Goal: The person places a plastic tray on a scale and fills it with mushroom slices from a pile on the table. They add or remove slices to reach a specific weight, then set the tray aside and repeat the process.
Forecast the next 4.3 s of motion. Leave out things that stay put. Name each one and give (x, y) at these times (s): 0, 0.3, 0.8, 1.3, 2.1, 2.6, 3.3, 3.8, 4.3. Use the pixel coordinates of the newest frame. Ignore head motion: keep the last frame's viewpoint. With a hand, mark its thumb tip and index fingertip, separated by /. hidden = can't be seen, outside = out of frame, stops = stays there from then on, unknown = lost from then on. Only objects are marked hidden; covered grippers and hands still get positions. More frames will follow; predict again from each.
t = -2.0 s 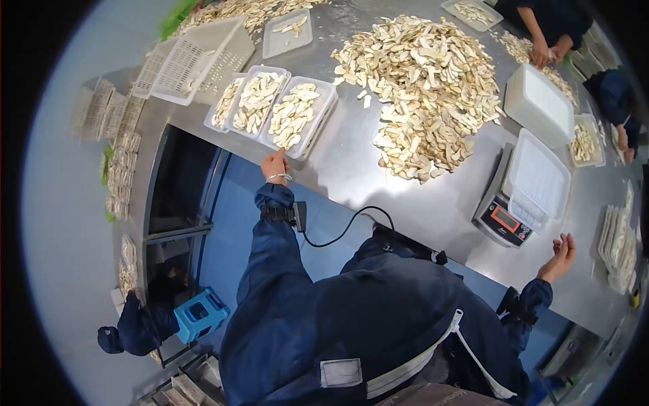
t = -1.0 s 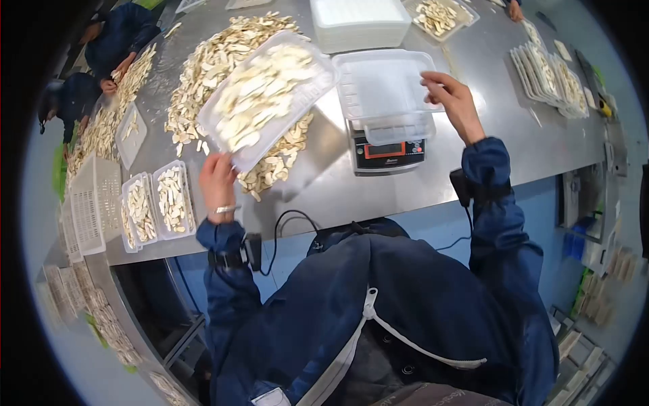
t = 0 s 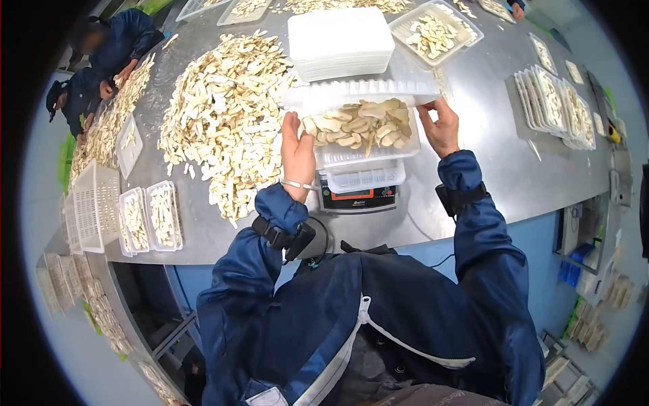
clear plastic tray: (360, 96) (365, 54) (342, 31) stops
clear plastic tray: (365, 137) (365, 137) (358, 124) (316, 121) (308, 138) (332, 142) stops
clear plastic tray: (365, 171) (365, 171) (365, 171) (357, 146) (368, 127) (345, 139) (365, 137) stops
portion of mushroom slices: (360, 125) (362, 123) (361, 124) (316, 122) (304, 136) (307, 145) stops
large handful of mushroom slices: hidden hidden hidden hidden hidden (204, 184) (199, 139) (213, 138) (209, 135)
left hand: (307, 136)/(291, 112) (313, 153)/(316, 128) (307, 149)/(309, 146) (268, 156)/(273, 149) (297, 162)/(295, 158) (178, 185)/(159, 169) (204, 163)/(187, 144) (206, 159)/(179, 136) (215, 160)/(200, 135)
right hand: (419, 107)/(424, 104) (429, 79)/(435, 79) (422, 40)/(423, 40) (391, 150)/(395, 139) (391, 94)/(384, 86) (280, 168)/(265, 142) (218, 146)/(231, 126) (252, 135)/(263, 106) (226, 152)/(229, 125)

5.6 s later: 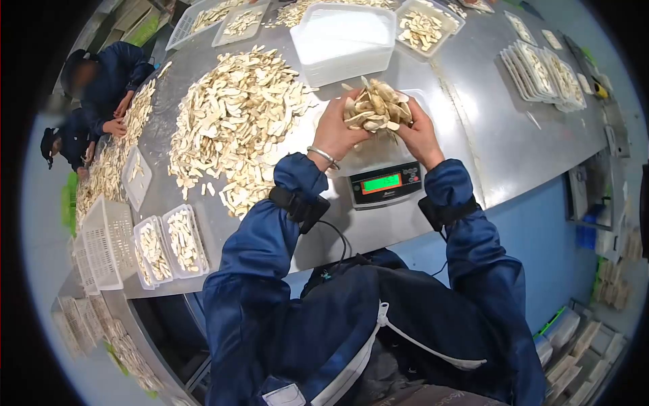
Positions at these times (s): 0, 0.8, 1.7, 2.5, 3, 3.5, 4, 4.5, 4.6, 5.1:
large handful of mushroom slices: (377, 108) (392, 131) (399, 126) (389, 127) stops
small handful of mushroom slices: hidden hidden hidden hidden hidden hidden hidden (379, 102) (356, 97) (312, 192)
left hand: (373, 134)/(360, 93) (272, 154)/(263, 139) (394, 140)/(401, 115) (314, 140)/(306, 118) (248, 188)/(238, 171) (227, 190)/(217, 172) (378, 108)/(369, 83) (381, 100)/(390, 87) (362, 102)/(365, 86) (294, 184)/(313, 176)
right hand: (394, 124)/(388, 96) (477, 159)/(467, 135) (415, 132)/(415, 109) (435, 107)/(427, 98) (330, 176)/(316, 170) (262, 198)/(253, 179) (431, 123)/(430, 103) (420, 125)/(414, 114) (427, 121)/(421, 110) (331, 211)/(315, 203)

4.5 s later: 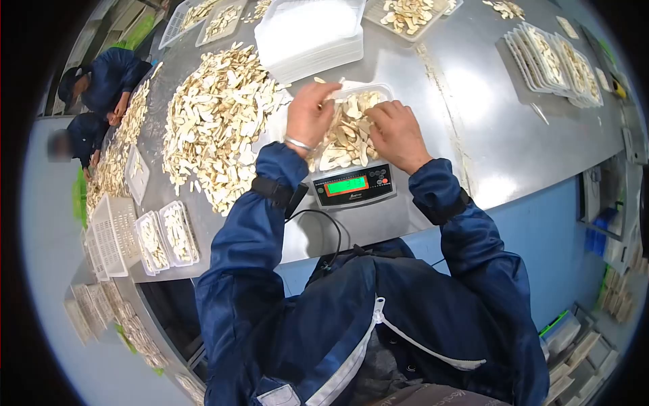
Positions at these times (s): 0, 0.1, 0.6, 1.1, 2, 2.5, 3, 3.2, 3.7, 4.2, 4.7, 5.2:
clear plastic tray: (328, 126) (328, 126) (328, 126) (328, 126) (328, 126) (333, 137) (317, 141) (317, 141) (330, 144) (377, 149) (555, 58) (552, 54)
clear plastic tray: (350, 127) (350, 127) (350, 127) (350, 127) (350, 127) (336, 136) (320, 138) (320, 138) (331, 142) (378, 147) (556, 56) (553, 53)
large handful of mushroom slices: (351, 128) (350, 127) (350, 127) (350, 127) (350, 127) (345, 134) (330, 137) (330, 137) (333, 143) (379, 145) (556, 57) (554, 53)
small handful of mushroom slices: (327, 105) (299, 104) (255, 205) (217, 185) hidden hidden hidden hidden hidden hidden hidden hidden
left hand: (330, 102)/(338, 87) (306, 107)/(307, 90) (246, 194)/(264, 185) (201, 178)/(194, 169) (347, 156)/(341, 127) (297, 159)/(285, 140) (312, 172)/(303, 143) (324, 173)/(320, 147) (281, 159)/(260, 138) (291, 142)/(292, 126) (346, 122)/(343, 108) (337, 135)/(330, 126)
right hand: (378, 127)/(370, 114) (384, 121)/(377, 110) (264, 228)/(247, 221) (346, 239)/(338, 232) (411, 142)/(415, 129) (400, 132)/(402, 125) (388, 135)/(390, 128) (386, 139)/(387, 130) (390, 134)/(385, 133) (438, 155)/(435, 152) (570, 98)/(566, 96) (562, 83)/(560, 84)

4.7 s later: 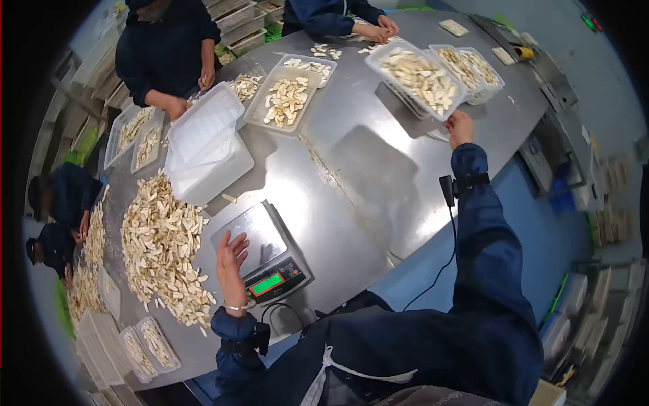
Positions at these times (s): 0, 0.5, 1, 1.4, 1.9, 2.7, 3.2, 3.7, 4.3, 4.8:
clear plastic tray: (203, 154) (203, 154) (203, 154) (203, 154) (203, 154) (203, 154) (203, 154) (203, 154) (203, 147) (221, 200)
clear plastic tray: (417, 78) (427, 70) stops
clear plastic tray: (206, 122) (206, 122) (206, 122) (206, 122) (206, 122) (206, 122) (200, 135) (232, 256) (255, 241) (255, 241)
large handful of mushroom slices: (418, 78) (428, 70) stops
left hand: (225, 248)/(229, 232) (226, 256)/(227, 246) (234, 253)/(236, 244) (231, 258)/(232, 248) (230, 257)/(231, 247) (190, 308)/(193, 295) (174, 329)/(176, 316) (222, 308)/(206, 287) (250, 293)/(250, 284) (257, 291)/(255, 281)
right hand: (451, 108)/(447, 109) (448, 93)/(447, 95) (455, 94)/(454, 101) (446, 88)/(443, 93) (451, 86)/(450, 95) (213, 148)/(199, 142) (204, 127)/(204, 121) (247, 246)/(235, 242) (228, 150)/(236, 152) (254, 195)/(256, 192)

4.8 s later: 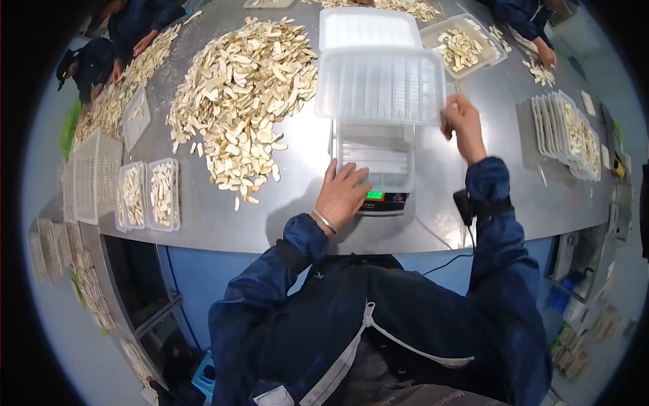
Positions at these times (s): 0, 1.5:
clear plastic tray: (380, 85) (379, 123)
left hand: (361, 197)/(368, 186) (221, 232)/(224, 228)
right hand: (443, 111)/(445, 108) (420, 187)/(429, 177)

